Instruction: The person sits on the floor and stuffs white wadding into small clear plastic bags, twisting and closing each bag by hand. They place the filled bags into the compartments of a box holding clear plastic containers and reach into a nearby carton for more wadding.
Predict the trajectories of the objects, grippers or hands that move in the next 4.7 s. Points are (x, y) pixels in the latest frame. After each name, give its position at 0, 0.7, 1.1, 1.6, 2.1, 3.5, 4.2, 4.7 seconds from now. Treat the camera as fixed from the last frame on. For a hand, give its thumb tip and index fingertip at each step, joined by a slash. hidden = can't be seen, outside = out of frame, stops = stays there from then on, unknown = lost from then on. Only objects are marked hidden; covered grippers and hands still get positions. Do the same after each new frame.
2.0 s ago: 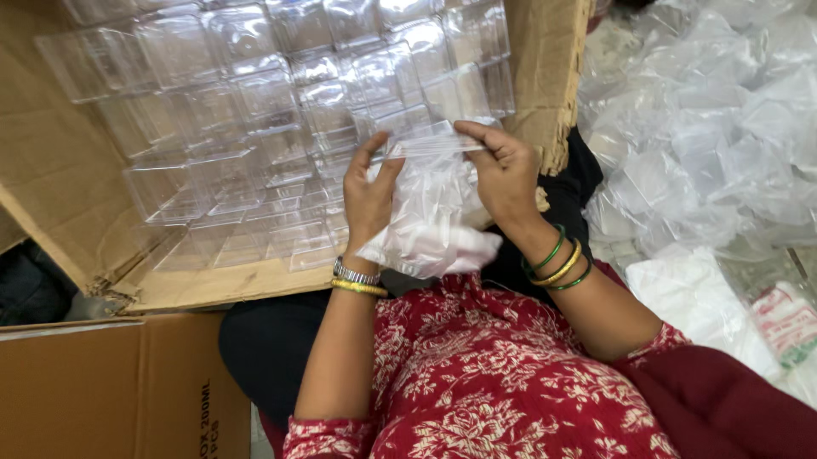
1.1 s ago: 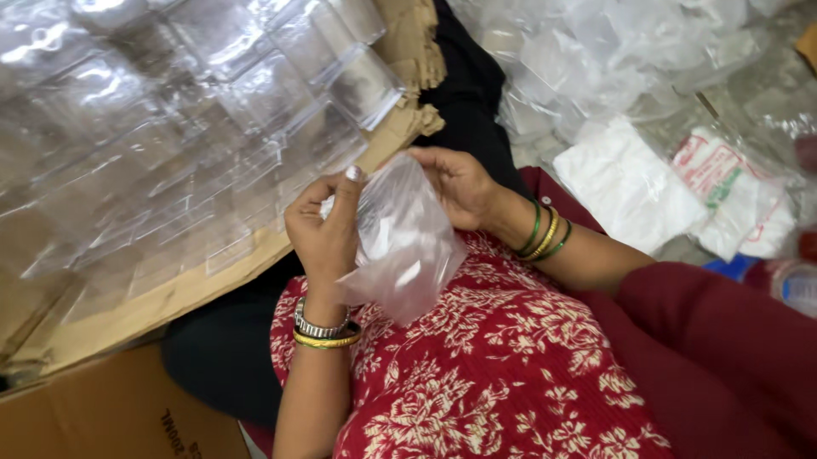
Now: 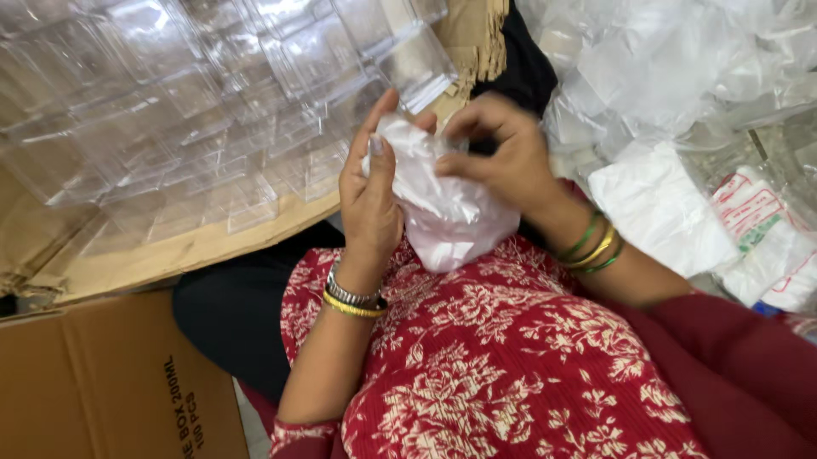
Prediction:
bundle of thin plastic bags: (440, 204) (407, 226) (430, 259) (397, 152) (415, 148) (428, 169) (398, 207) (375, 224)
clear plastic bag: hidden (429, 190) (424, 197) (394, 51) (393, 62) hidden hidden hidden
clear square plastic container: hidden hidden hidden outside (395, 19) hidden hidden hidden
left hand: (379, 139)/(390, 96) (387, 170)/(374, 166) (349, 154)/(374, 171) (341, 24)/(335, 34) (338, 39)/(339, 36) (383, 120)/(388, 82) (370, 149)/(341, 112) (343, 155)/(335, 151)
right hand: (452, 158)/(462, 132) (418, 142)/(413, 130) (432, 123)/(430, 146) outside (431, 20)/outside unknown

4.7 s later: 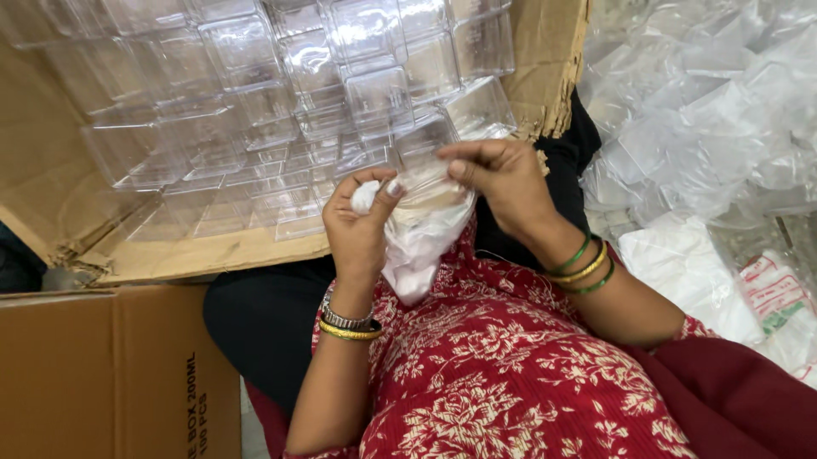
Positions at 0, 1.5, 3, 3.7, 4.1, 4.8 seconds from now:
bundle of thin plastic bags: (415, 252) (389, 154) (420, 268) (444, 232) (426, 241) (413, 256)
clear plastic bag: (430, 207) (335, 6) (485, 313) (639, 111) hidden hidden
clear square plastic container: hidden (394, 26) (498, 313) hidden hidden hidden
left hand: (396, 183)/(389, 178) (326, 43)/(332, 46) (472, 186)/(463, 197) (448, 172)/(443, 124) (397, 184)/(402, 135) (401, 200)/(397, 197)
right hand: (451, 171)/(446, 162) (408, 20)/(397, 2) (521, 288)/(470, 266) (609, 113)/(617, 100) (443, 192)/(443, 176) (443, 192)/(437, 193)

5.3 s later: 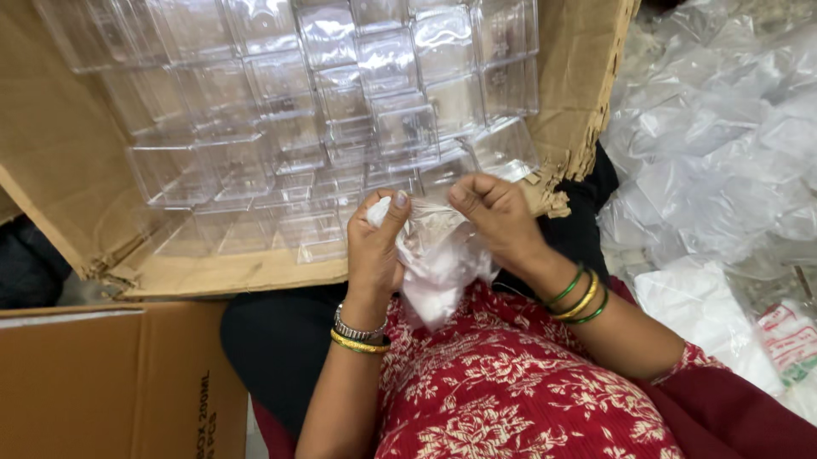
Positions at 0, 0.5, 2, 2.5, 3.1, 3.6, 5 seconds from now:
bundle of thin plastic bags: (434, 278) (451, 278) (461, 292) (475, 294) (488, 291) (423, 306) (437, 309)
clear plastic bag: (440, 233) (444, 211) (513, 237) (577, 228) (657, 206) (680, 138) hidden
clear square plastic container: hidden hidden (519, 225) (581, 229) hidden hidden hidden
left hand: (406, 200)/(407, 200) (390, 191)/(406, 201) (466, 196)/(464, 209) (497, 227)/(484, 217) (493, 237)/(489, 213) (422, 245)/(423, 255) (421, 256)/(412, 249)
right hand: (457, 191)/(447, 197) (465, 146)/(454, 160) (515, 200)/(486, 184) (636, 212)/(623, 210) (575, 232)/(639, 202) (600, 185)/(645, 144) (465, 238)/(460, 233)

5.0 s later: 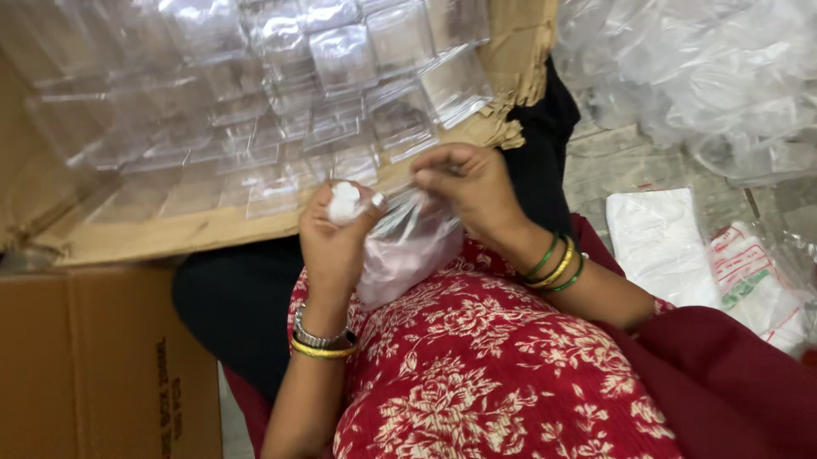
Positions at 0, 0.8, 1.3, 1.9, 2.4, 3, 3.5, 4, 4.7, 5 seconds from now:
bundle of thin plastic bags: (398, 255) (368, 228) (400, 240) (402, 251) (411, 240) (393, 238) (386, 265) (396, 268) (420, 204) (435, 197)
clear plastic bag: (415, 217) (351, 166) (380, 169) (491, 233) (662, 142) (683, 163) stops
clear plastic bag: hidden hidden hidden hidden hidden hidden (409, 220) (362, 203) (399, 87) (414, 81)
clear square plastic container: hidden (387, 108) (391, 153) (493, 231) (659, 146) (674, 164) stops
clear square plastic container: hidden hidden hidden hidden hidden hidden hidden hidden (446, 89) (466, 93)
left hand: (378, 202)/(368, 196) (321, 163)/(315, 165) (344, 166)/(351, 167) (402, 183)/(397, 184) (402, 190)/(406, 176) (380, 194)/(369, 178) (371, 200)/(361, 195) (349, 193)/(375, 198) (410, 122)/(414, 120) (413, 102)/(415, 109)
right hand: (422, 179)/(417, 176) (382, 130)/(373, 108) (408, 128)/(389, 107) (494, 179)/(476, 180) (682, 120)/(693, 115) (398, 190)/(390, 180) (416, 181)/(410, 176) (477, 157)/(471, 166) (468, 80)/(441, 63) (497, 86)/(486, 43)

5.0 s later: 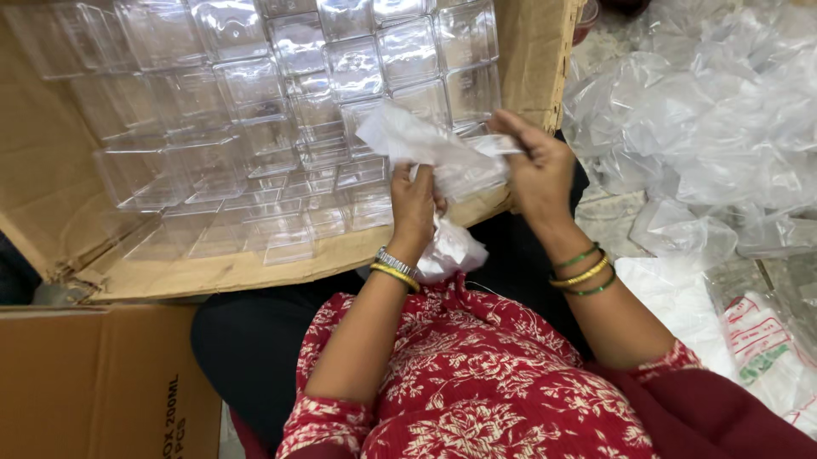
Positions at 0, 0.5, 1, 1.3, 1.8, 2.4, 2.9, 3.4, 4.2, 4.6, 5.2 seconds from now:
bundle of thin plastic bags: (447, 250) (431, 306) (416, 293) (440, 282) (455, 266) (433, 274) (436, 291) (431, 308) (410, 266) (411, 257) (443, 290)
clear plastic bag: (431, 147) (442, 239) (504, 312) (610, 200) (624, 212) stops
clear plastic bag: hidden hidden hidden hidden hidden hidden (440, 249) (441, 265) (416, 216) (418, 206) (452, 238)
clear square plastic container: (479, 159) (479, 230) (511, 307) (613, 203) (623, 217) (623, 217) (623, 217) (623, 217) hidden hidden hidden
clear square plastic container: hidden hidden hidden hidden (417, 179) (417, 179) (417, 179) (417, 179) (413, 174) (415, 174) (454, 213)
left hand: (430, 162)/(431, 168) (437, 204)/(444, 199) (476, 235)/(464, 243) (454, 221)/(447, 198) (442, 207)/(464, 186) (415, 227)/(413, 199) (425, 235)/(407, 220) (398, 222)/(403, 228) (389, 201)/(380, 203) (384, 190)/(382, 191) (410, 199)/(418, 199)
right hand: (509, 153)/(499, 116) (517, 217)/(493, 189) (522, 268)/(491, 261) (625, 199)/(636, 196) (497, 232)/(504, 223) (440, 235)/(441, 224) (459, 231)/(454, 220) (466, 213)/(462, 233) (436, 185)/(423, 162) (440, 180)/(424, 160) (482, 186)/(459, 186)

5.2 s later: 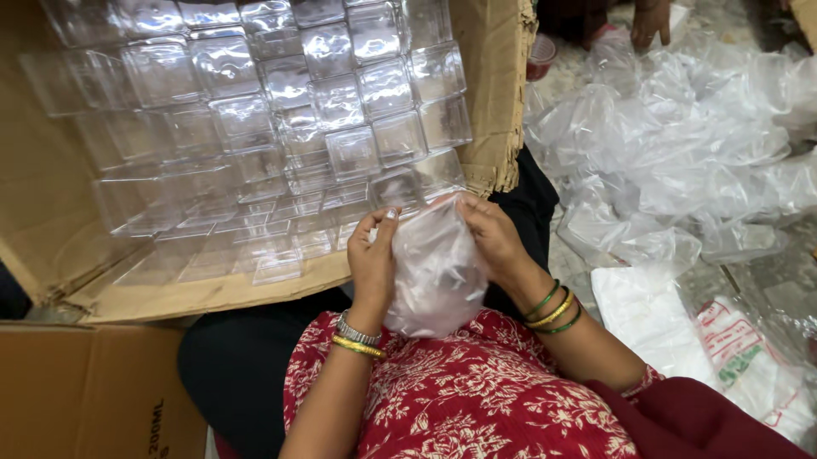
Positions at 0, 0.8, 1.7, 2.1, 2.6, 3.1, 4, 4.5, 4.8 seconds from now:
bundle of thin plastic bags: (428, 306) (432, 293) (391, 302) (392, 326) (391, 327) (375, 285) (400, 319) (305, 305) (305, 317)
clear plastic bag: (434, 255) (630, 191) hidden hidden hidden hidden hidden hidden hidden
clear plastic bag: hidden hidden hidden (411, 283) (396, 267) (381, 245) (469, 283) (602, 188) (651, 189)
clear square plastic container: (434, 229) (631, 194) hidden hidden hidden hidden hidden hidden hidden
clear square plastic container: hidden hidden hidden (355, 217) (355, 217) (362, 212) (469, 279) (604, 189) (652, 191)
left hand: (393, 219)/(401, 219) (416, 228)/(412, 211) (375, 254)/(360, 247) (371, 263)/(363, 257) (353, 259)/(352, 264) (347, 238)/(340, 230) (405, 249)/(409, 252) (314, 237)/(259, 224) (303, 244)/(221, 229)
right hand: (459, 205)/(438, 205) (704, 169)/(687, 164) (404, 243)/(400, 239) (412, 241)/(409, 244) (412, 211)/(412, 206) (401, 216)/(374, 199) (460, 264)/(441, 255) (646, 172)/(649, 169) (693, 182)/(707, 174)

